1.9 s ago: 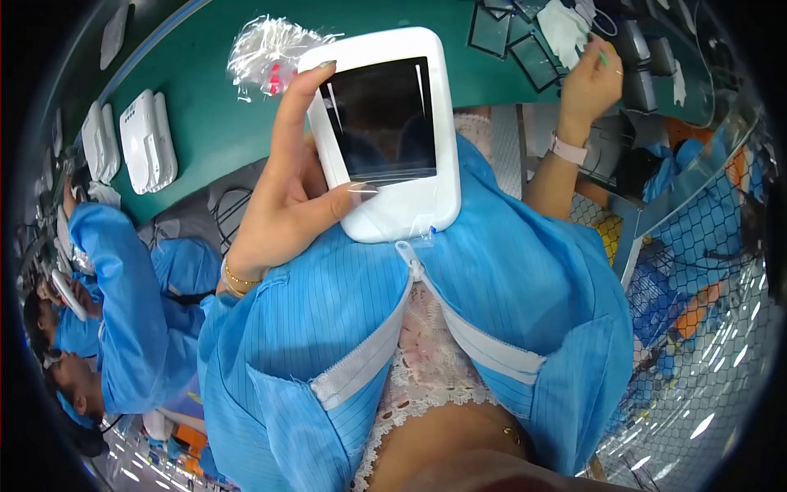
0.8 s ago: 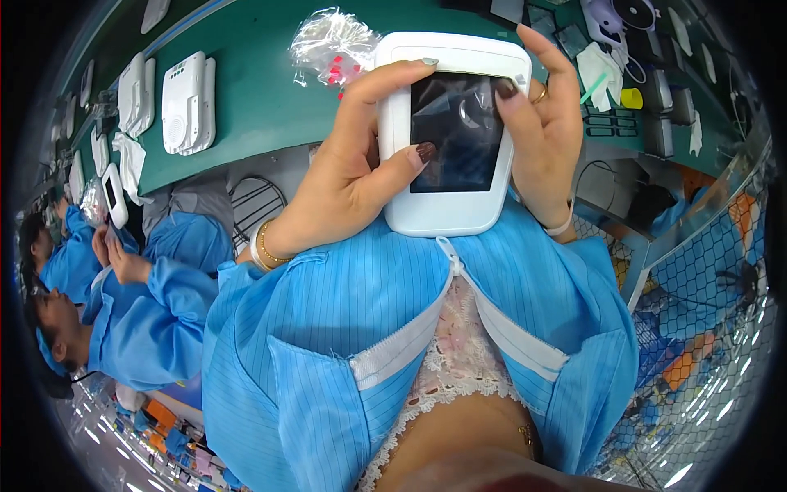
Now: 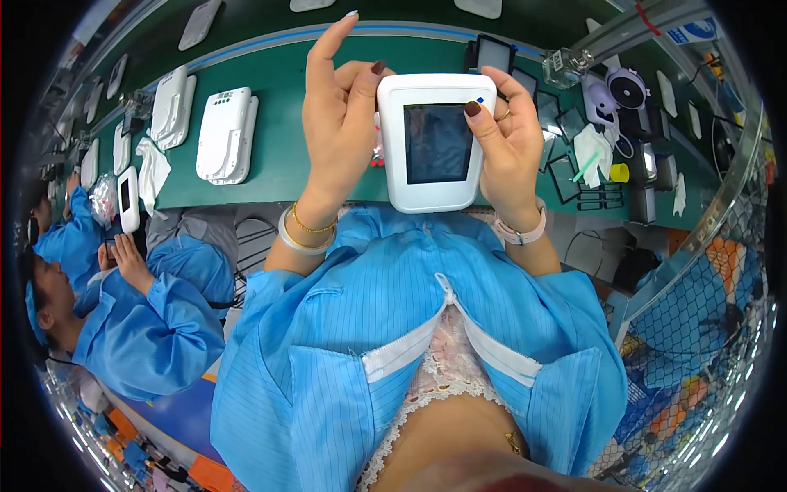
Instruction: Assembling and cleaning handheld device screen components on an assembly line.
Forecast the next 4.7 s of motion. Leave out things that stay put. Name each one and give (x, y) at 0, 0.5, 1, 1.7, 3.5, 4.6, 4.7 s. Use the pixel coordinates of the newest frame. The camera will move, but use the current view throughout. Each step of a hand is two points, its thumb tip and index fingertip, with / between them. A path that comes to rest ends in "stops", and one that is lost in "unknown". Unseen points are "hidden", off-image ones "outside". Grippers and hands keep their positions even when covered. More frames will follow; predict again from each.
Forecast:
white handheld device: (437, 141) (410, 98) outside hidden hidden hidden hidden
white handheld device: (480, 6) (480, 6) outside (436, 110) (380, 193) (426, 207) (426, 209)
green cleaning swab: (585, 167) (585, 167) (585, 167) (585, 167) hidden (507, 209) (487, 220)
left hand: (374, 72)/(351, 20) (385, 69)/(338, 24) outside (389, 58)/(458, 55) (320, 131)/(419, 135) (370, 110)/(482, 110) (367, 113)/(479, 112)
right hand: (471, 108)/(484, 70) (430, 46)/(443, 28) (428, 0)/outside (495, 110)/(486, 95) (577, 149)/(578, 145) (631, 234)/(588, 191) (607, 241)/(557, 202)

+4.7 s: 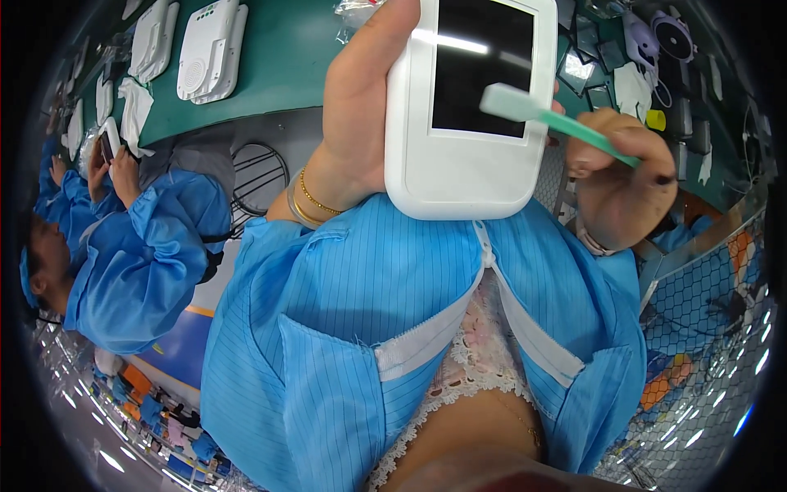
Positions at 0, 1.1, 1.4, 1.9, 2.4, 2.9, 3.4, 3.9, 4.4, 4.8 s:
white handheld device: (471, 96) (469, 103) (480, 90) outside hidden (520, 75) (524, 75) (537, 65) stops
green cleaning swab: (559, 123) (543, 179) (549, 216) (601, 152) (621, 123) (631, 107) stops
black-framed clear screen cover: hidden hidden hidden hidden hidden (559, 6) (561, 10) outside (486, 57) (478, 88)
clear protective film: hidden hidden hidden hidden hidden hidden hidden hidden (486, 57) (478, 88)
left hand: outside outside outside/(536, 13) outside unknown
right hand: (684, 191)/(635, 125) (657, 193)/(587, 169) (670, 212)/(607, 207) (633, 124)/(640, 92) (623, 77)/(626, 64) (553, 19)/(565, 7) (554, 30)/(559, 12) (603, 20)/(607, 0) (513, 30)/(504, 32) (507, 67)/(495, 65)

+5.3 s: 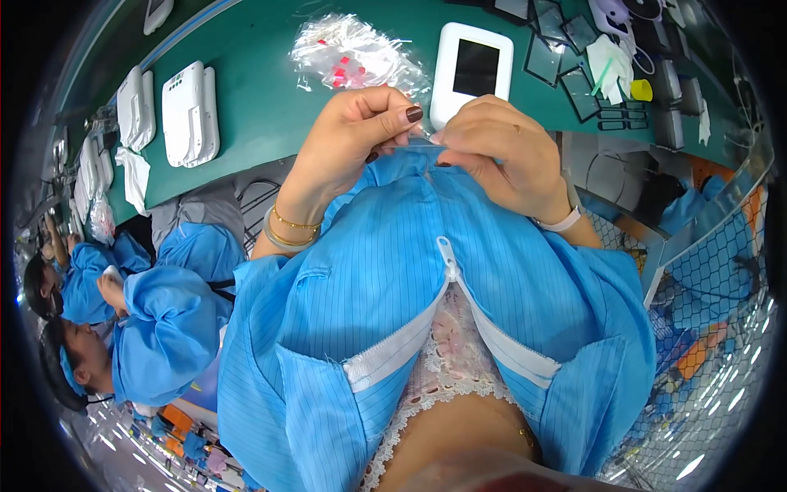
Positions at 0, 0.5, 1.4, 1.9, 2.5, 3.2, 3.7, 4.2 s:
white handheld device: (472, 76) (472, 76) (482, 64) (475, 76) (483, 78) (477, 85) (466, 68) (500, 94)
black-framed clear screen cover: (430, 139) (498, 121) (476, 67) (470, 73) (483, 68) (481, 71) (465, 46) (487, 76)
clear protective film: (422, 133) (327, 4) hidden hidden hidden hidden hidden hidden
left hand: (411, 111)/(413, 126) (318, 31)/(323, 26) (443, 144)/(461, 108) (447, 147)/(463, 104) (459, 117)/(417, 11) (445, 134)/outside (447, 110)/outside (434, 150)/outside
right hand: (446, 163)/(446, 131) (540, 149)/(553, 149) (506, 41)/(504, 45) (496, 44)/(500, 46) (540, 51)/(549, 48) (518, 33)/(529, 22) (475, 234)/(496, 241) (534, 289)/(548, 272)

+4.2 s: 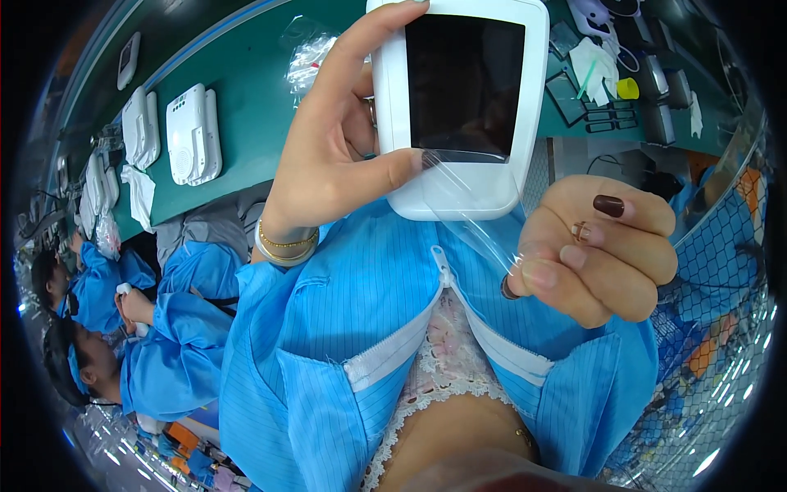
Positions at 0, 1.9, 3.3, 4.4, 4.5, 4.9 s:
white handheld device: (459, 105) (529, 164) (388, 195) (417, 217) (411, 216) (418, 219)
green cleaning swab: (587, 79) (587, 79) (608, 42) (481, 122) (477, 125) (470, 120)
black-framed clear screen cover: (464, 89) (454, 161) (443, 161) (459, 171) stops
left hand: (418, 161)/(388, 1) (418, 229)/(415, 93) (388, 235)/(388, 89) (396, 241)/(394, 89) stops
right hand: (515, 285)/(527, 267) (563, 88)/(568, 60) (618, 45)/(614, 38) (543, 74)/(515, 67) (532, 52)/(513, 64) (530, 50)/(507, 61)

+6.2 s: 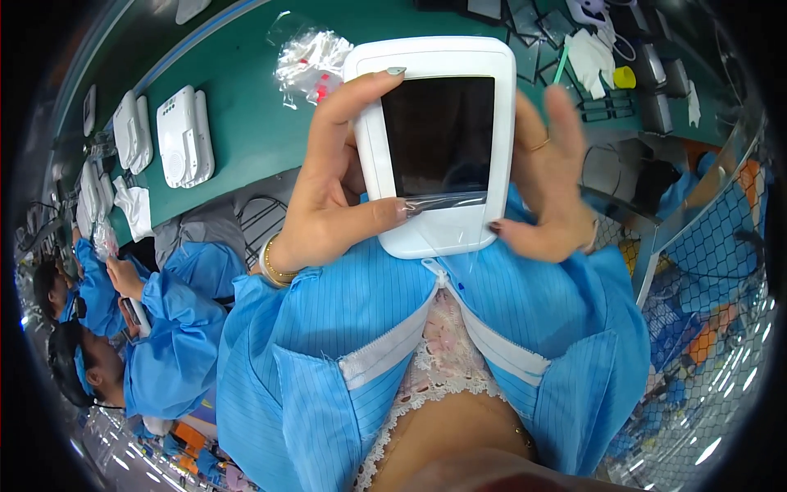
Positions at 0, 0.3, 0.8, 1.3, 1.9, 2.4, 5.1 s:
white handheld device: (433, 145) (417, 98) (399, 77) (420, 76) (395, 73) (280, 9) (164, 9)
black-framed clear screen cover: (439, 141) (396, 76) (306, 33) (357, 77) (252, 100) outside hidden
left hand: (405, 217)/(388, 78) (389, 145)/(367, 26) (371, 109)/(346, 5) (409, 110)/(375, 7) (357, 52)/outside (267, 17)/(270, 7) outside
right hand: (500, 216)/(563, 66) (448, 82)/outside (437, 36)/outside (456, 4)/outside (409, 20)/outside outside (398, 80)/(381, 71)

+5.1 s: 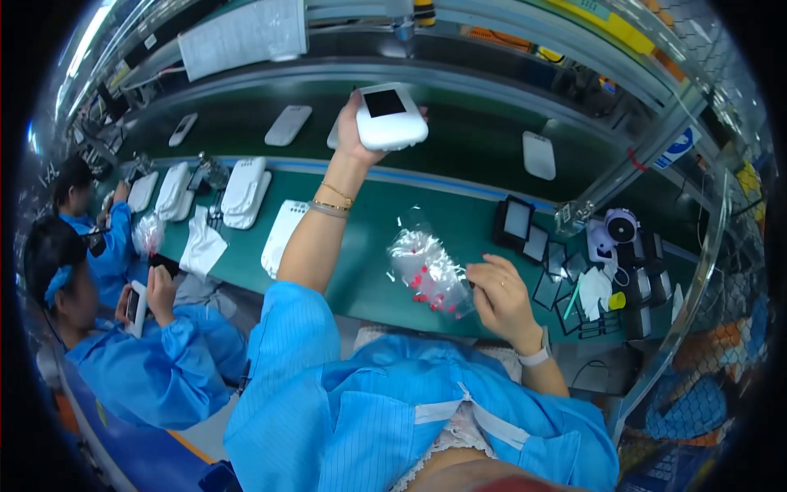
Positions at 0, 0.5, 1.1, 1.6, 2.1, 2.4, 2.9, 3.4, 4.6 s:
white handheld device: (391, 117) (421, 91) (498, 288) (495, 305) stops
black-framed clear screen cover: hidden hidden hidden (537, 241) (534, 242) (558, 218) (471, 310) (472, 315) (507, 296)
left hand: (365, 95)/(417, 102) (388, 51)/(444, 60) (473, 214)/(537, 243) (492, 273)/(502, 282) (496, 306)/(493, 278) (484, 279)/(488, 268) (452, 292)/(465, 288) (453, 288)/(465, 296) (445, 319)/(460, 295)
right hand: (479, 287)/(474, 279) (509, 302)/(504, 291) (521, 319)/(523, 308) (536, 255)/(548, 237) (541, 237)/(540, 225) (558, 242)/(562, 228) (492, 289)/(487, 290) (492, 308)/(490, 298) (530, 281)/(527, 283)

